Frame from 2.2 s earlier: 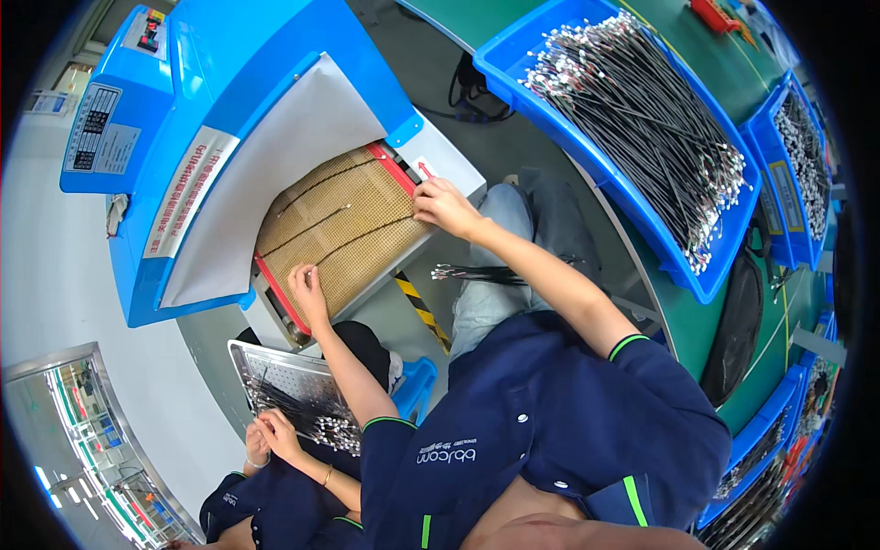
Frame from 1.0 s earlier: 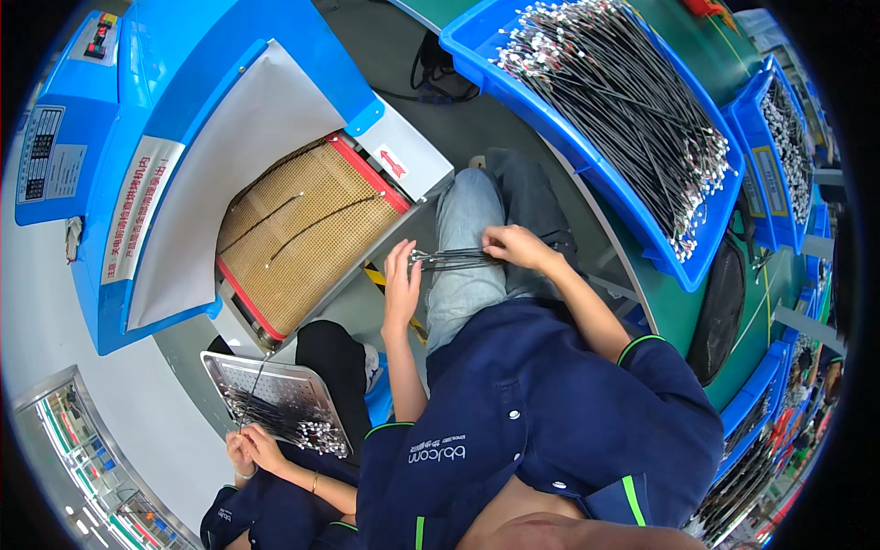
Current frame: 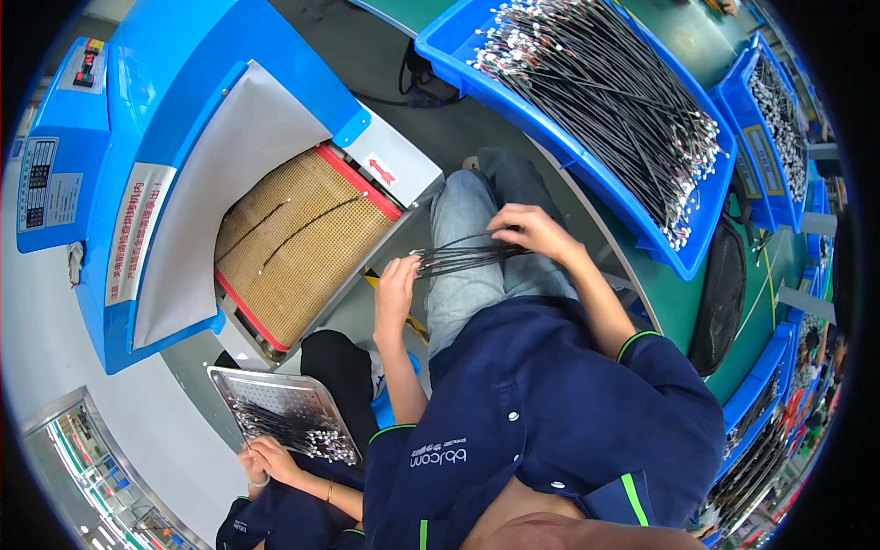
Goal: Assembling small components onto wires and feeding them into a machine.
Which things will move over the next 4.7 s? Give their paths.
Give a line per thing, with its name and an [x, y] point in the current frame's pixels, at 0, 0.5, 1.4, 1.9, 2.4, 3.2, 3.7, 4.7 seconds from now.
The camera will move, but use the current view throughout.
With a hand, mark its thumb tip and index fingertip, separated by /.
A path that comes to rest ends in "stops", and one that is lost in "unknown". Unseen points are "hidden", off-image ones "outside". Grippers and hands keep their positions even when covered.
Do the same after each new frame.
black wire with white connectors: [481, 236] [514, 226] [500, 245] [499, 243] [501, 244] [497, 248] [487, 248] [455, 236]
left hand: [417, 264]/[418, 255] [448, 257]/[446, 246] [441, 263]/[438, 258] [446, 261]/[443, 253] [445, 263]/[444, 255] [438, 264]/[437, 257] [438, 267]/[436, 260] [371, 288]/[367, 287]
right hand: [495, 237]/[489, 228] [468, 250]/[465, 243] [461, 262]/[457, 253] [462, 256]/[456, 249] [464, 258]/[458, 249] [462, 260]/[459, 252] [460, 259]/[458, 250] [529, 220]/[526, 210]

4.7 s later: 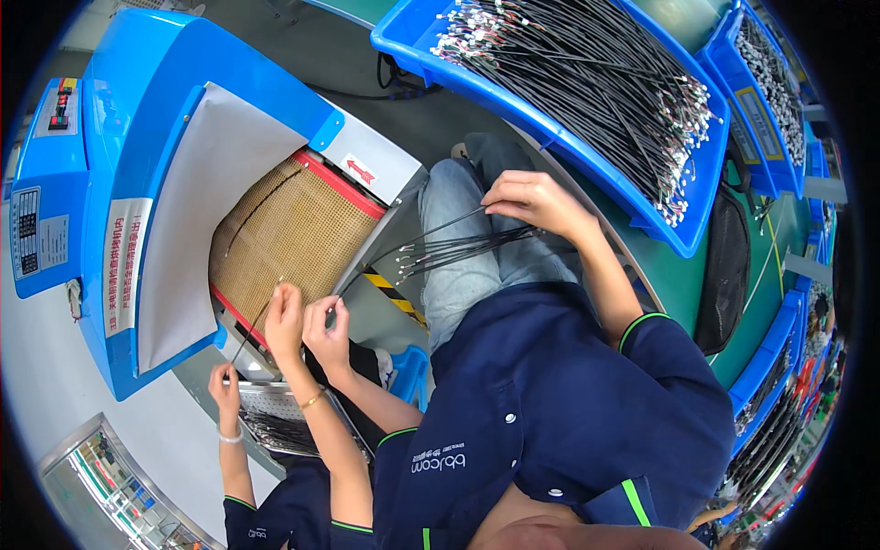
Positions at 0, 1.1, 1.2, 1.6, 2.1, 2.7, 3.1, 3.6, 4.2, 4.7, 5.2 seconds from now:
black wire with white connectors: [414, 238] [410, 253] [409, 254] [402, 261] [398, 269] [328, 281] [260, 285] [270, 244] stops
small bundle of black wires: [470, 246] [470, 246] [470, 246] [470, 246] [470, 246] [470, 246] [470, 246] [445, 272] [479, 277] [484, 265] [465, 272]
left hand: [338, 300]/[334, 299] [331, 313]/[325, 311] [329, 317]/[324, 314] [324, 322]/[319, 319] [318, 330]/[313, 328] [283, 321]/[280, 319] [243, 318]/[241, 319] [247, 322]/[236, 317] [403, 273]/[395, 254] [412, 271]/[388, 248] [431, 267]/[427, 258]
right hand: [492, 212]/[487, 202] [495, 211]/[489, 203] [491, 213]/[484, 204] [496, 220]/[482, 210] [482, 227]/[479, 218] [425, 234]/[423, 226] [327, 246]/[324, 238] [443, 260]/[444, 243] [505, 272]/[509, 261] [494, 255]/[494, 248] [463, 257]/[455, 247]

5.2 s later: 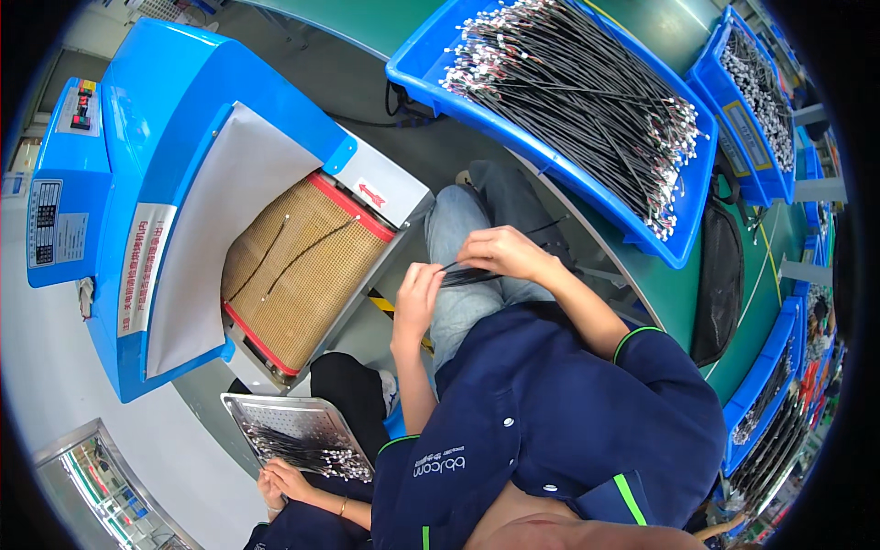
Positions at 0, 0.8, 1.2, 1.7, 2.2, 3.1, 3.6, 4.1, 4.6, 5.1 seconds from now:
black wire with white connectors: [495, 247] [500, 242] [496, 251] [472, 253] [453, 255] [419, 264] [415, 267] [394, 270] [299, 276] [308, 262]
small bundle of black wires: [472, 275] [472, 275] [472, 275] [472, 275] [472, 275] [472, 275] [472, 275] [472, 275] [472, 275] [449, 277]
left hand: [441, 274]/[438, 266] [442, 275]/[438, 266] [437, 272]/[435, 265] [425, 273]/[425, 268] [407, 281]/[403, 276] [357, 305]/[348, 301] [344, 313]/[341, 311] [321, 319]/[317, 318] [252, 329]/[249, 329] [335, 323]/[325, 310]
right hand: [469, 264]/[463, 256] [455, 272]/[452, 264] [455, 268]/[452, 260] [465, 260]/[462, 251] [473, 249]/[470, 241] [496, 229]/[494, 222] [487, 233]/[488, 226] [453, 243]/[453, 235] [328, 259]/[325, 251] [430, 294]/[425, 284]

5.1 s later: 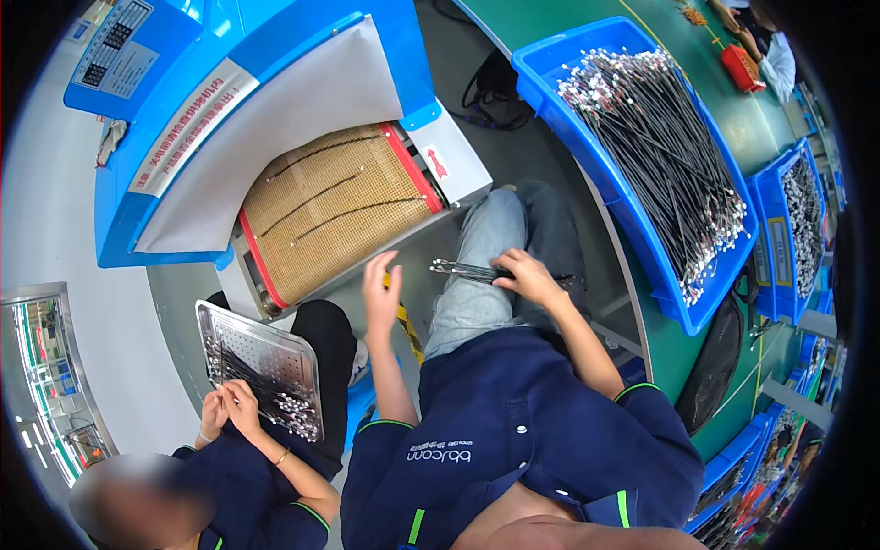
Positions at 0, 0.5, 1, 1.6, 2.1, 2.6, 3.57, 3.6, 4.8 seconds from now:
black wire with white connectors: hidden hidden [513, 287] [532, 289] [539, 285] [532, 294] [494, 277] [493, 276] [482, 282]
small bundle of black wires: [490, 275] [502, 290] [513, 293] stops
left hand: [396, 266]/[389, 249] [466, 292]/[467, 279] [463, 296]/[462, 292] [499, 298]/[496, 289] [503, 305]/[499, 298] [500, 297]/[500, 290] [453, 291]/[453, 287] [450, 291]/[450, 287] [434, 298]/[433, 295]
right hand: [496, 274]/[495, 264] [517, 293]/[518, 288] [529, 292]/[524, 283] [511, 294]/[509, 288] [512, 300]/[510, 296] [510, 297]/[508, 292] [544, 276]/[545, 271] [547, 275]/[548, 270] [558, 275]/[559, 273]

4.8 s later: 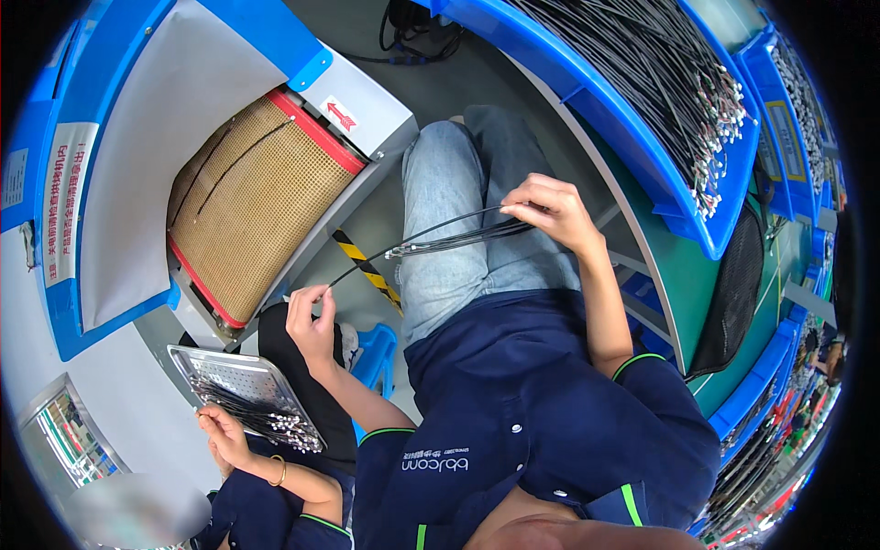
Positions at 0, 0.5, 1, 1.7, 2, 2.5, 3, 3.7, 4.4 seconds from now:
black wire with white connectors: [410, 239] [409, 247] [384, 246] [256, 224] [234, 220] [243, 181] stops
black wire with white connectors: hidden hidden hidden hidden hidden hidden hidden [440, 237] [505, 234]
small bundle of black wires: [470, 238] [470, 238] [470, 238] [470, 238] [470, 238] [449, 243] [449, 248] [461, 244] [484, 242]
left hand: [328, 289]/[324, 286] [327, 291]/[323, 288] [303, 284]/[299, 281] [217, 286]/[215, 284] [200, 285]/[195, 285] [296, 259]/[295, 252] [357, 262]/[356, 249] [371, 269]/[370, 262] [436, 259]/[441, 256]
right hand: [507, 208]/[508, 203] [505, 222]/[510, 216] [490, 226]/[490, 220] [319, 180]/[319, 169] [280, 176]/[277, 167] [440, 256]/[442, 245] [444, 251]/[440, 243] [478, 233]/[469, 222] [454, 261]/[447, 251]

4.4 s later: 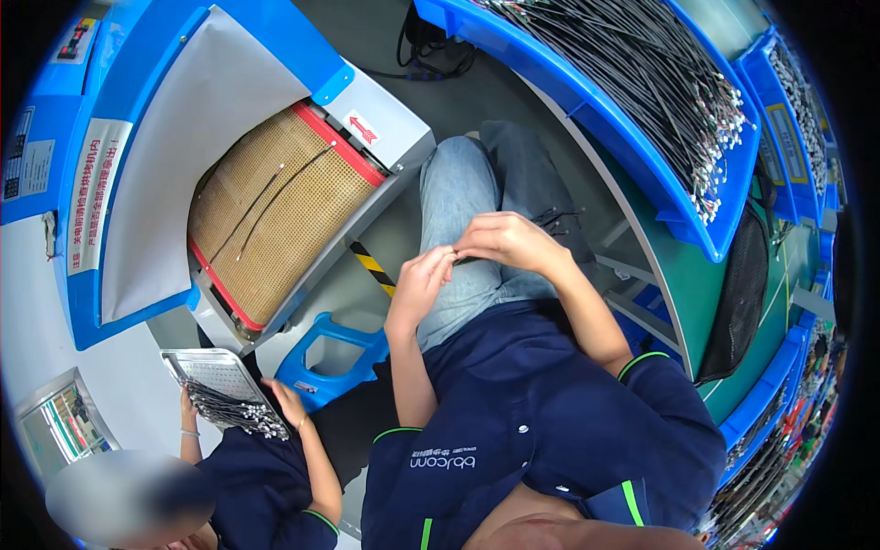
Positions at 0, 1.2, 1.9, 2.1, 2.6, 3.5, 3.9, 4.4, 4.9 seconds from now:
black wire with white connectors: [512, 234] [501, 233] [484, 233] [459, 232] [456, 229] [447, 234] [433, 232] [290, 219] [276, 212]
left hand: [451, 257]/[456, 255] [447, 253]/[447, 247] [423, 257]/[420, 253] [393, 265]/[390, 261] [378, 269]/[375, 265] [368, 273]/[365, 269] [354, 272]/[351, 269] [245, 271]/[242, 270] [229, 270]/[222, 266]
right hand: [467, 257]/[460, 248] [473, 248]/[471, 240] [515, 228]/[518, 220] [543, 213]/[544, 207] [548, 209]/[549, 200] [535, 213]/[538, 208] [519, 215]/[525, 208] [358, 190]/[360, 182] [356, 201]/[355, 192]

